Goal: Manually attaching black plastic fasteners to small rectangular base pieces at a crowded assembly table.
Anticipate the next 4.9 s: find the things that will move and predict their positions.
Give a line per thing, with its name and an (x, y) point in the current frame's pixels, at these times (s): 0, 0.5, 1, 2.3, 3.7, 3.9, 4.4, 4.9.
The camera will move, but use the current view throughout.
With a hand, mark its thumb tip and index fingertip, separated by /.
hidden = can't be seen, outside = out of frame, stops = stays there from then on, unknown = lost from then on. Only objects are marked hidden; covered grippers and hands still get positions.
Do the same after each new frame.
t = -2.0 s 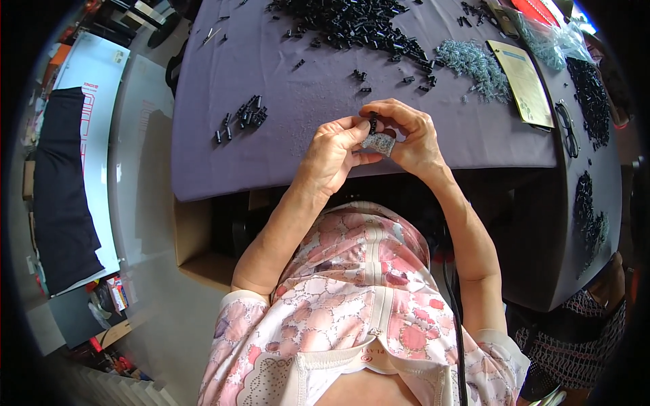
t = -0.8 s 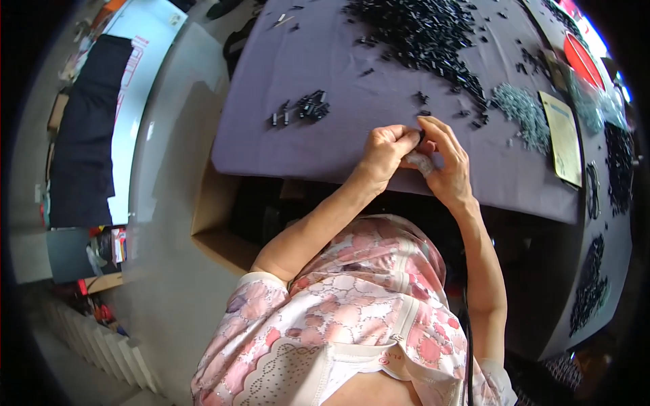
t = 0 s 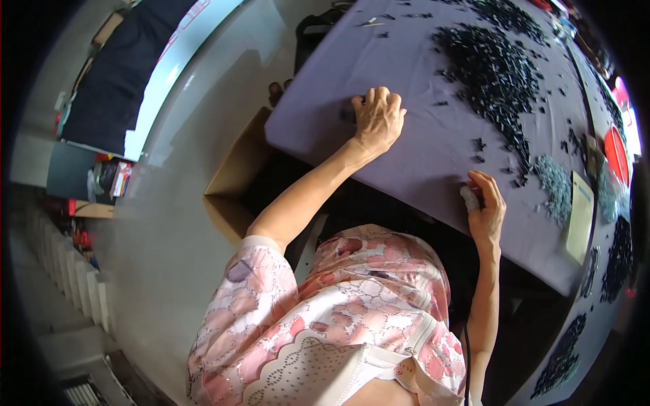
left hand: (406, 114)/(395, 108) (406, 122)/(392, 110) (406, 102)/(400, 89) (242, 143)/(246, 145) (465, 207)/(468, 207) stops
right hand: (477, 201)/(473, 175) (480, 204)/(473, 174) (480, 204)/(473, 174) (461, 192)/(462, 173) (534, 176)/(534, 169) (521, 194)/(519, 188) (539, 211)/(539, 200) (536, 203)/(537, 193)

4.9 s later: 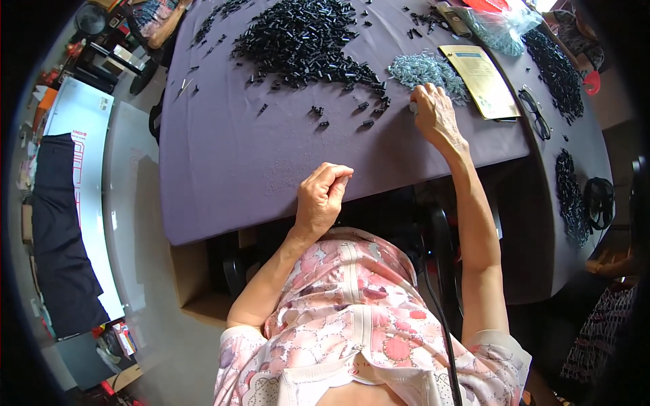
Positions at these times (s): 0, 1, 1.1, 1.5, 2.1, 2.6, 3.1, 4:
black plastic fastener: (367, 125) (361, 120) (360, 125) (354, 132) (332, 159) (306, 159) stops
left hand: (345, 175)/(348, 174) (360, 125)/(361, 120) (358, 128)/(360, 123) (356, 135)/(357, 129) (335, 159)/(338, 153) (311, 157)/(317, 152) (301, 155)/(304, 148) (301, 155)/(307, 149)
right hand: (422, 106)/(415, 98) (389, 126)/(380, 114) (383, 129)/(374, 116) (372, 134)/(364, 121) (356, 156)/(342, 148) (337, 165)/(313, 153) (337, 143)/(313, 126) (338, 151)/(312, 141)

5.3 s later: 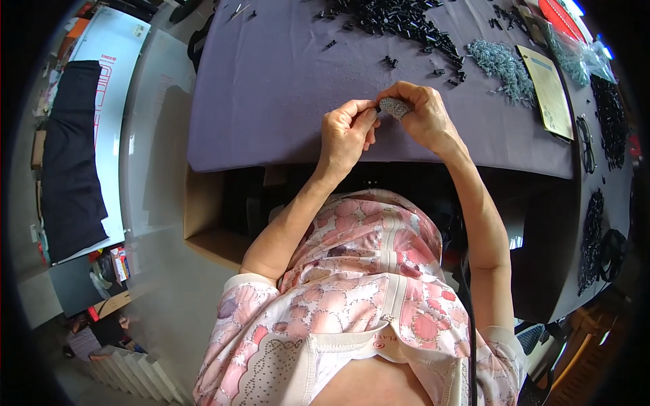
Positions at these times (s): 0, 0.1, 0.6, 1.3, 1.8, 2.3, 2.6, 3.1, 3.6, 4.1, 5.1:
black plastic fastener: (377, 109) (377, 106) (376, 105) (380, 96) (380, 99) (373, 103) (350, 99) (315, 94) (299, 97) (285, 100) (285, 100)
left hand: (375, 109)/(381, 107) (374, 108)/(381, 107) (375, 105)/(380, 103) (374, 97)/(383, 96) (372, 96)/(383, 98) (367, 96)/(379, 102) (364, 99)/(377, 104) (316, 97)/(313, 97) (296, 96)/(287, 83) unknown
right hand: (394, 110)/(382, 100) (399, 111)/(381, 98) (396, 109)/(377, 95) (386, 118)/(373, 85) (383, 114)/(377, 85) (378, 118)/(375, 92) (373, 121)/(372, 96) (488, 91)/(483, 83) (499, 101)/(492, 88) (500, 102)/(498, 93) (498, 104)/(493, 84)

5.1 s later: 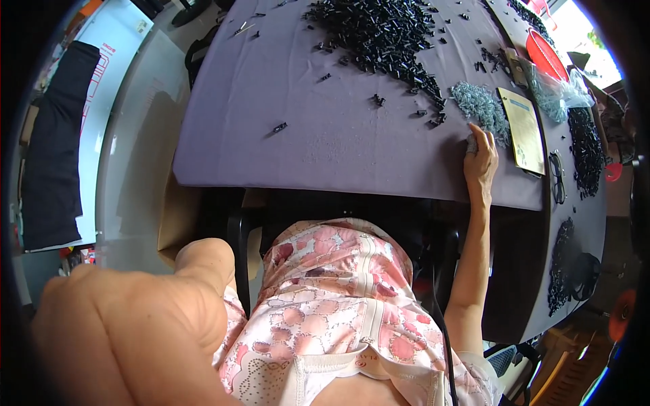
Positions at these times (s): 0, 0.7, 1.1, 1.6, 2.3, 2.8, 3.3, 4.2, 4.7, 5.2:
handful of loose black fasteners: hidden hidden (401, 68) (396, 71) (378, 84) (368, 105) (357, 102) (358, 98) (368, 105) (368, 105)
left hand: outside (366, 69)/(363, 58) (372, 61)/(369, 47) (320, 42)/(308, 33) (362, 90)/(375, 64) (360, 112)/(367, 78) (299, 115)/(299, 106) (246, 120)/(249, 115) (283, 106)/(286, 102) (328, 95)/(327, 88)
right hand: (475, 144)/(472, 125) (472, 152)/(469, 134) (460, 128)/(458, 117) (413, 60)/(408, 53) (392, 91)/(380, 73) (391, 116)/(377, 102) (392, 118)/(375, 101) (368, 119)/(351, 106) (402, 115)/(383, 95) (414, 144)/(399, 119)

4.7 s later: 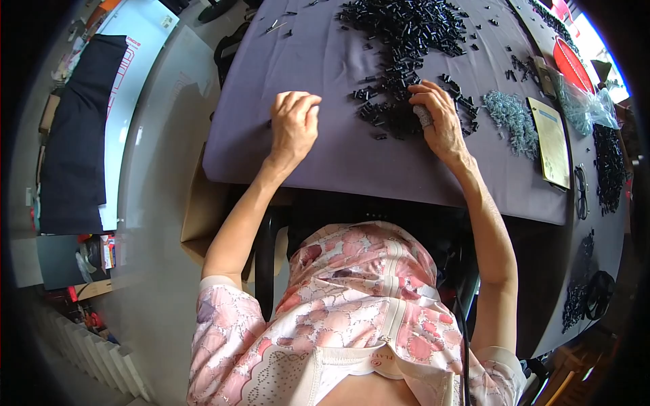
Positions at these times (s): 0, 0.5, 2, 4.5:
left hand: (315, 107)/(317, 102) (359, 96)/(359, 90) (375, 135)/(376, 132) (382, 139)/(385, 136)
right hand: (433, 121)/(415, 100) (445, 151)/(431, 126) (399, 159)/(393, 143) (416, 155)/(401, 134)

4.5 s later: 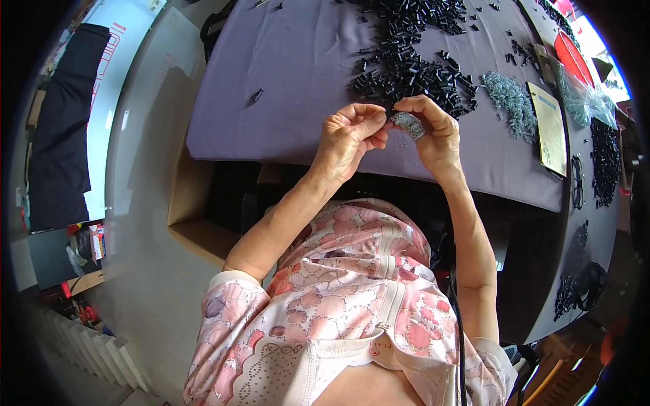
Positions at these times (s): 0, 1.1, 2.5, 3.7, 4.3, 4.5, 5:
black plastic fastener: (389, 115) (393, 123) (384, 118) (251, 88) hidden hidden hidden
left hand: (378, 112)/(381, 109) (386, 121)/(393, 121) (385, 118)/(395, 125) (267, 100)/(260, 97) (267, 104)/(252, 88) (267, 103)/(253, 86) (273, 97)/(259, 78)
right hand: (413, 130)/(398, 107) (426, 135)/(399, 116) (397, 139)/(386, 106) (505, 122)/(501, 111) (503, 126)/(499, 115) (504, 129)/(498, 119) (503, 130)/(498, 120)

